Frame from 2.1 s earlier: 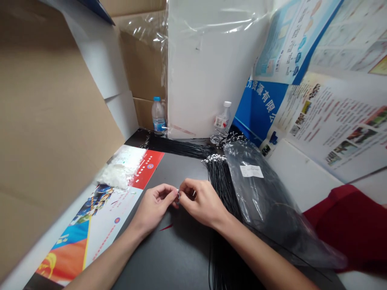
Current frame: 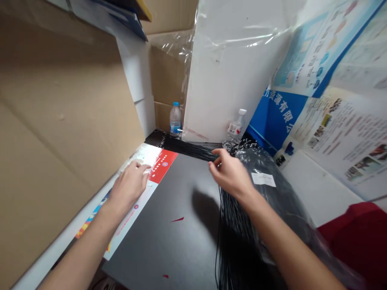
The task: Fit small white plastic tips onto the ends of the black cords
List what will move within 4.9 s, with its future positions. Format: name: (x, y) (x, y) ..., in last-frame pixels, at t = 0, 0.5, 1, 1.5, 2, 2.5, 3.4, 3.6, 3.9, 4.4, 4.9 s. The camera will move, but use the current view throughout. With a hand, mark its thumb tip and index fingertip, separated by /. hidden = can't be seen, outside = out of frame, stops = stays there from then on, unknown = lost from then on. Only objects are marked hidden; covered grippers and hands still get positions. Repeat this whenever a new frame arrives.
thin black cord: hidden hidden hidden (181, 97) (211, 176) (257, 208) (260, 213) (259, 210) (260, 214) (259, 208) (259, 215)
small white plastic tip: hidden hidden hidden hidden (181, 171) (201, 178) (190, 178) (192, 177) (192, 181) (192, 178) (193, 182)
left hand: (145, 172)/(149, 169) (153, 175)/(156, 178) (151, 175)/(156, 176) (151, 173)/(155, 175) (184, 170)/(183, 171) (204, 177)/(201, 178) (193, 176)/(189, 176) (194, 178)/(190, 177) (194, 178)/(191, 177) (194, 179)/(191, 178) (196, 185)/(192, 182)
right hand: (211, 163)/(212, 152) (179, 154)/(179, 151) (185, 151)/(182, 151) (194, 103)/(187, 106) (221, 177)/(217, 178) (204, 169)/(200, 167) (197, 177)/(197, 181) (196, 180)/(195, 182) (196, 181)/(194, 184) (196, 185)/(195, 187) (197, 185)/(196, 188)

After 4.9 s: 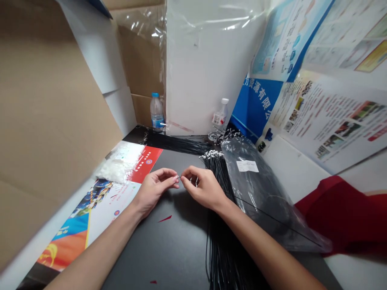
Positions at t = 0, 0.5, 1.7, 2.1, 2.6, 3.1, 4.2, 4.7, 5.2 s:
thin black cord: (245, 202) (247, 204) (241, 191) (242, 192) (241, 194) (241, 191) (241, 192) (241, 199) (244, 208)

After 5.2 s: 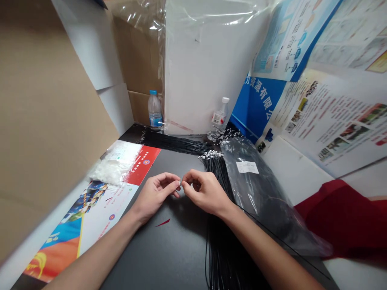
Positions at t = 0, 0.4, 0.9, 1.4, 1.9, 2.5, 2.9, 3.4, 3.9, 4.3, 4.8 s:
thin black cord: (247, 213) (244, 214) (252, 210) (221, 187) hidden hidden hidden hidden hidden hidden hidden
thin black cord: hidden hidden hidden hidden hidden hidden hidden (160, 115) (189, 99) (231, 196) (235, 211)
small white plastic tip: (181, 184) (181, 183) (179, 180) (216, 154) hidden hidden hidden hidden hidden hidden hidden
left hand: (183, 183)/(181, 182) (181, 181)/(180, 182) (180, 177)/(177, 178) (214, 151)/(217, 152) (150, 183)/(153, 183) (119, 176)/(130, 175) (115, 181)/(120, 179) (117, 186)/(119, 189) (121, 184)/(122, 186) (121, 186)/(122, 188) (125, 186)/(126, 190)
right hand: (183, 185)/(183, 189) (182, 184)/(180, 189) (185, 183)/(183, 178) (233, 204)/(227, 201) (215, 201)/(212, 202) (161, 144)/(162, 142) (164, 144)/(163, 143) (162, 114)/(157, 113) (195, 127)/(195, 134) (206, 189)/(205, 191) (186, 178)/(193, 176)

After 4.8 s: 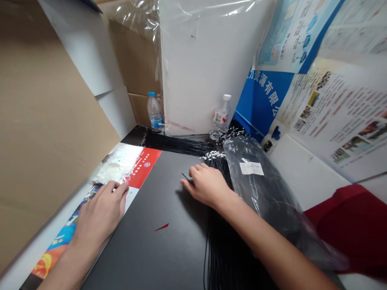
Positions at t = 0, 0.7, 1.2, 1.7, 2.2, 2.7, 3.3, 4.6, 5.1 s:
thin black cord: (236, 216) (230, 201) (220, 198) (217, 200) (216, 201) (215, 201) (214, 200) (206, 200) (210, 201)
left hand: (123, 189)/(125, 193) (172, 172)/(171, 168) (171, 174)/(172, 172) (172, 176)/(172, 174) (173, 178)/(173, 174) (173, 178)/(174, 175) (174, 179)/(175, 177) (171, 177)/(173, 180) (175, 175)/(175, 176)
right hand: (185, 180)/(192, 178) (179, 175)/(180, 177) (174, 175)/(175, 181) (174, 176)/(173, 180) (174, 178)/(174, 179) (175, 179)/(173, 181) (177, 180)/(175, 182) (172, 180)/(172, 183) (175, 179)/(175, 181)

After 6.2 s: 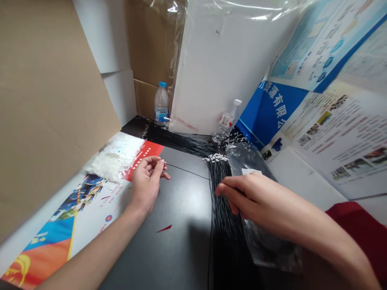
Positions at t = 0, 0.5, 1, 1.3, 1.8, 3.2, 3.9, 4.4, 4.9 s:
thin black cord: (203, 176) (185, 178) (187, 177) (192, 191) (189, 184) (189, 184) (188, 183) (312, 64) (244, 192)
small white plastic tip: (164, 164) (179, 172) (180, 174) (183, 177) (183, 175) (185, 183) (182, 183) (183, 181) (186, 186)
left hand: (167, 160)/(162, 161) (182, 170)/(176, 170) (183, 172)/(177, 173) (184, 173)/(178, 174) (184, 175)/(183, 171) (188, 183)/(188, 181) (187, 182)/(186, 181) (186, 181)/(185, 179) (189, 187)/(189, 186)
right hand: (216, 190)/(229, 211) (191, 181)/(193, 178) (193, 179)/(191, 183) (191, 186)/(188, 192) (191, 186)/(188, 190) (188, 184)/(187, 188) (186, 184)/(185, 187) (301, 79)/(279, 79) (191, 188)/(188, 187)

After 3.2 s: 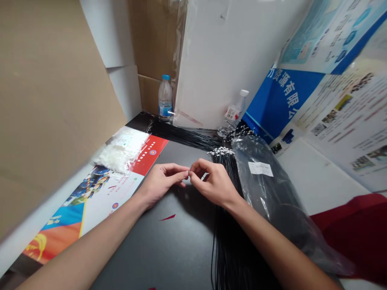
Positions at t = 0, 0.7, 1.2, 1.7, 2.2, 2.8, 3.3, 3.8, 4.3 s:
thin black cord: (192, 174) (191, 173) (328, 23) (249, 181) (246, 183) (244, 193) (246, 192) (245, 191) (340, 126)
right hand: (191, 174)/(190, 177) (189, 174)/(188, 177) (315, 41)/(289, 50) (194, 177)/(190, 177) (188, 176)/(192, 177) (190, 176)/(192, 177) (193, 178)/(192, 179) (190, 180)/(189, 180) unknown

